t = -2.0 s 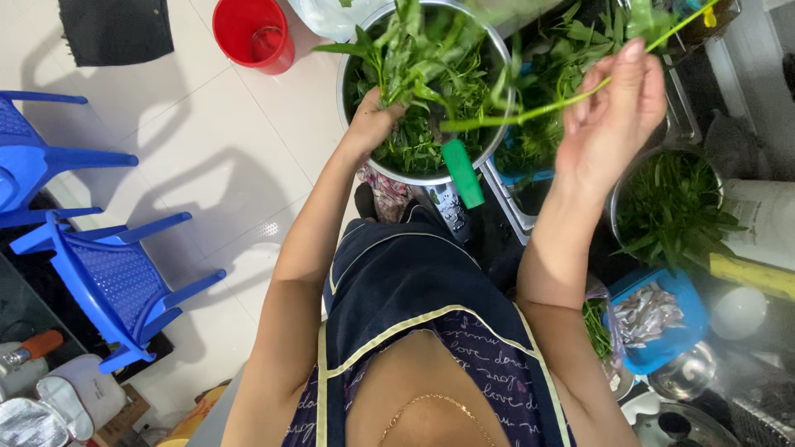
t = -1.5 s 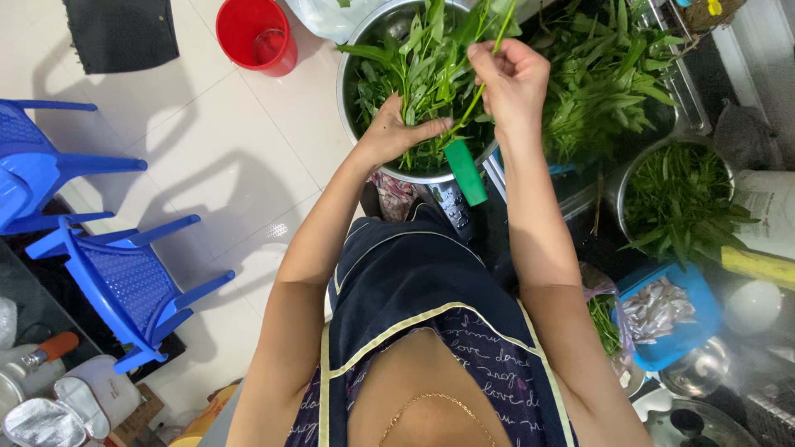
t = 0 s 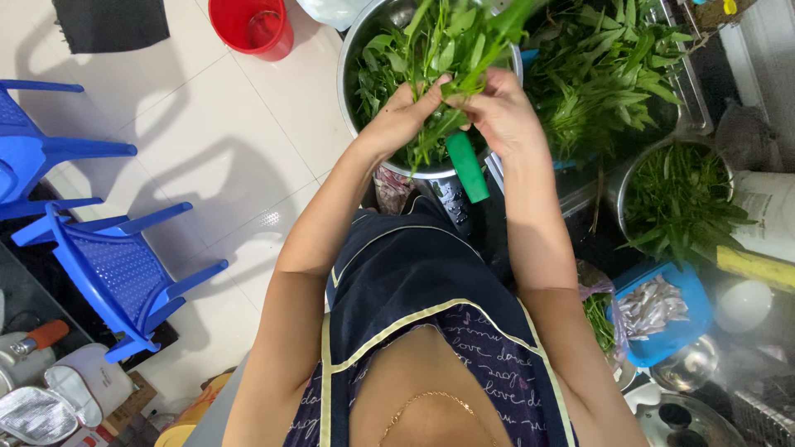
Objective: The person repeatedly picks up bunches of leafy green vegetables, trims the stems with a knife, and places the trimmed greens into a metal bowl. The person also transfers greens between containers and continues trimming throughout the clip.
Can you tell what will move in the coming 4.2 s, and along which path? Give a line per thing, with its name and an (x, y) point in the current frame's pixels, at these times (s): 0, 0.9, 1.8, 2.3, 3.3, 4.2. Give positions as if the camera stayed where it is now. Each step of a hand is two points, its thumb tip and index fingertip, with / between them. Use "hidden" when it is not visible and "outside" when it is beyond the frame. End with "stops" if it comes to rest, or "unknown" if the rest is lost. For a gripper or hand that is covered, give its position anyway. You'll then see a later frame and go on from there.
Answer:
knife with green handle: (453, 134) (453, 134) (451, 112) (497, 121) (420, 123) (444, 143)
bunch of water spinach: (450, 65) (455, 71) (360, 38) (338, 33) (360, 73) (369, 78)
left hand: (442, 83)/(459, 74) (450, 90)/(464, 72) outside/(373, 22) (363, 16)/(372, 25) (382, 65)/(383, 64) (401, 91)/(403, 81)
right hand: (452, 95)/(454, 85) (458, 88)/(457, 81) (448, 140)/(470, 84) (523, 137)/(475, 127) (424, 121)/(423, 93) (437, 97)/(431, 103)

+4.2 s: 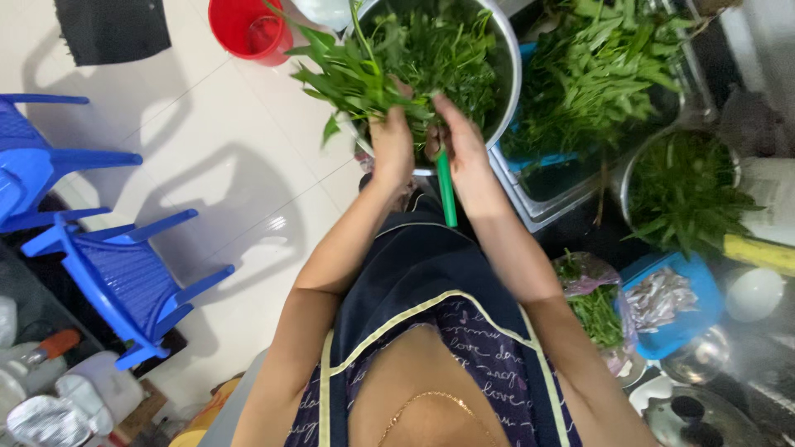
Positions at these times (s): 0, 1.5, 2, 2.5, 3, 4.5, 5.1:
knife with green handle: (439, 143) (430, 124) stops
bunch of water spinach: (363, 79) (519, 54) (522, 59) (536, 61) (517, 69) (507, 68) (554, 47)
left hand: (395, 91)/(397, 82) (439, 84)/(443, 78) (464, 96)/(458, 69) (412, 80)/(414, 79) (460, 99)/(453, 87) (462, 129)/(447, 48) (437, 121)/(433, 127)
right hand: (432, 97)/(426, 102) (498, 48)/(505, 46) (494, 60)/(497, 53) (527, 52)/(529, 43) (491, 73)/(502, 58) (520, 49)/(512, 50) (535, 30)/(549, 28)

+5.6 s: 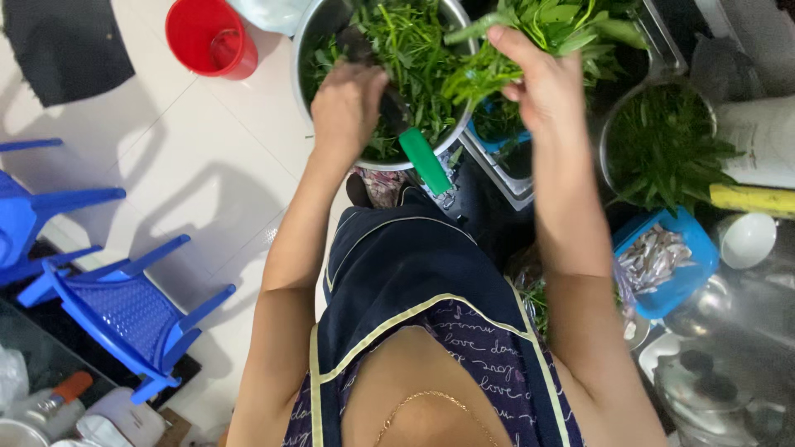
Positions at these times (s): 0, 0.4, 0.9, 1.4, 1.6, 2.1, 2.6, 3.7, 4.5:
bunch of water spinach: (534, 40) (700, 116) (678, 136) stops
bunch of water spinach: hidden hidden hidden (538, 76) (543, 82) (543, 63) (548, 75) (529, 49) (458, 49)
left hand: (379, 81)/(376, 72) (374, 110)/(361, 49) (377, 138)/(383, 129) (376, 92)/(382, 64) (383, 86)/(382, 67) (387, 97)/(385, 64) (391, 96)/(393, 77) (465, 99)/(473, 58) (387, 86)/(383, 67)
right hand: (496, 33)/(514, 18) (691, 137)/(720, 119) (694, 160)/(716, 148) (527, 112)/(532, 98) (517, 130)/(521, 124) (506, 86)/(539, 98) (540, 97)/(533, 94) (522, 81)/(497, 45) (450, 67)/(450, 44)

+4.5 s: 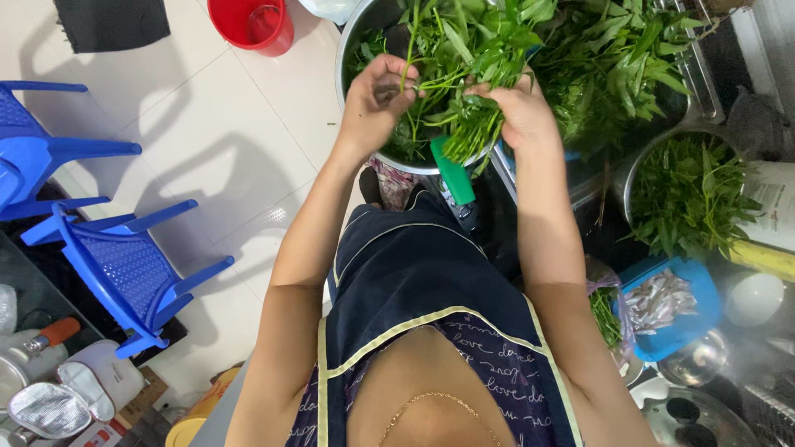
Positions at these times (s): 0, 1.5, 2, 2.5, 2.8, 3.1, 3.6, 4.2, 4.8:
knife with green handle: (439, 144) (439, 144) (439, 144) (439, 144) (439, 144) (439, 144) (439, 144) (439, 144) (455, 147)
bunch of water spinach: (487, 72) (471, 71) (479, 69) (496, 67) (467, 83) (463, 81) (457, 93) (449, 63) (407, 66)
left hand: (413, 96)/(412, 78) (443, 97)/(440, 44) (421, 96)/(410, 15) (403, 56)/(414, 36) (446, 71)/(453, 45) (443, 72)/(446, 44) (450, 92)/(491, 97) (410, 61)/(427, 36) (409, 16)/(408, 13)
right hand: (476, 88)/(480, 65) (451, 91)/(460, 68) (461, 76)/(462, 61) (524, 38)/(533, 13) (464, 51)/(467, 42) (467, 53)/(464, 44) (457, 60)/(453, 58) (503, 57)/(487, 67) (463, 166)/(464, 131)

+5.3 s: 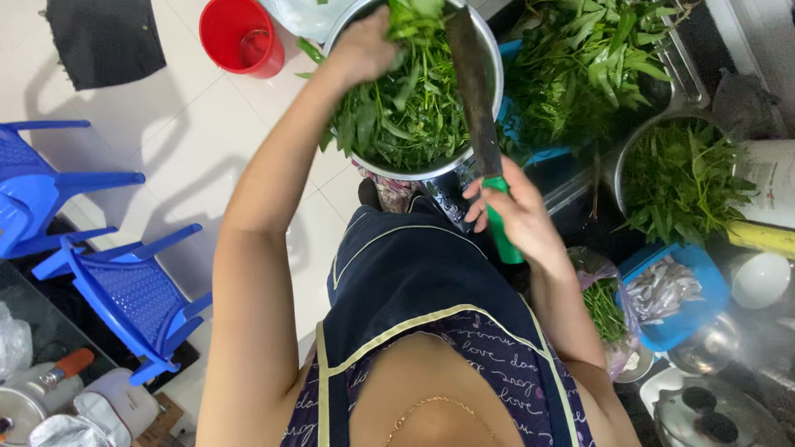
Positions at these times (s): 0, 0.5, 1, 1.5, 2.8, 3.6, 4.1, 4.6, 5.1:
knife with green handle: (482, 130) (478, 150) (458, 122) (414, 123) stops
bunch of water spinach: (391, 75) (405, 90) (409, 85) (420, 88) (472, 91) (508, 72) (477, 98) (502, 94) (499, 100)
left hand: (396, 44)/(385, 17) (421, 85)/(411, 61) (411, 68)/(407, 47) (407, 31)/(420, 23) (411, 93)/(404, 65) (397, 93)/(393, 82) (434, 97)/(439, 69) (366, 51)/(362, 45) (439, 103)/(431, 84)
right hand: (485, 188)/(479, 152) (462, 166)/(472, 152) (452, 147)/(462, 143) (409, 124)/(452, 47) (484, 116)/(473, 103) (482, 75)/(495, 57) (464, 129)/(457, 114) (509, 113)/(500, 90) (486, 95)/(473, 78)

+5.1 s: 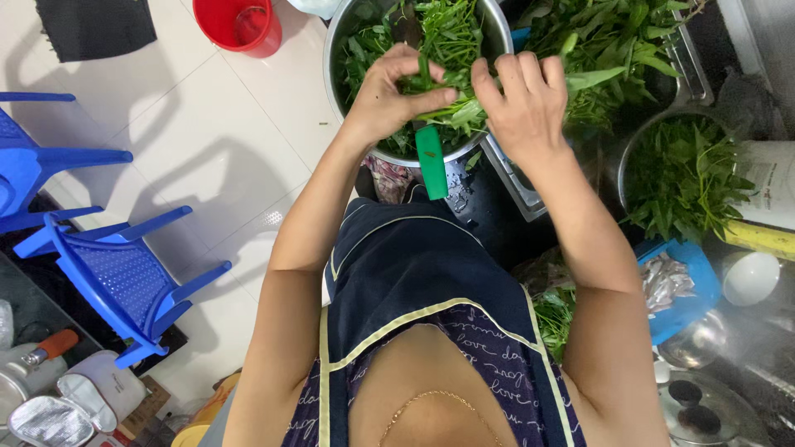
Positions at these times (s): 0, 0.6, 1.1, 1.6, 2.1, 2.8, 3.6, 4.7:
bunch of water spinach: (509, 89) (581, 71) (683, 172) stops
small bunch of water spinach stalks: hidden hidden hidden hidden (585, 52) (574, 37) (585, 49) (610, 87)
left hand: (448, 91)/(440, 71) (379, 87)/(366, 60) (373, 78)/(385, 35) (401, 93)/(398, 50) (411, 101)/(410, 73) (413, 94)/(412, 70) (419, 88)/(421, 64) (463, 96)/(469, 79)
right hand: (496, 84)/(484, 66) (607, 105)/(624, 63) (617, 182)/(673, 170) (584, 128)/(590, 116) (522, 36)/(526, 45) (510, 6)/(507, 7) (548, 66)/(544, 70) (592, 104)/(591, 101)

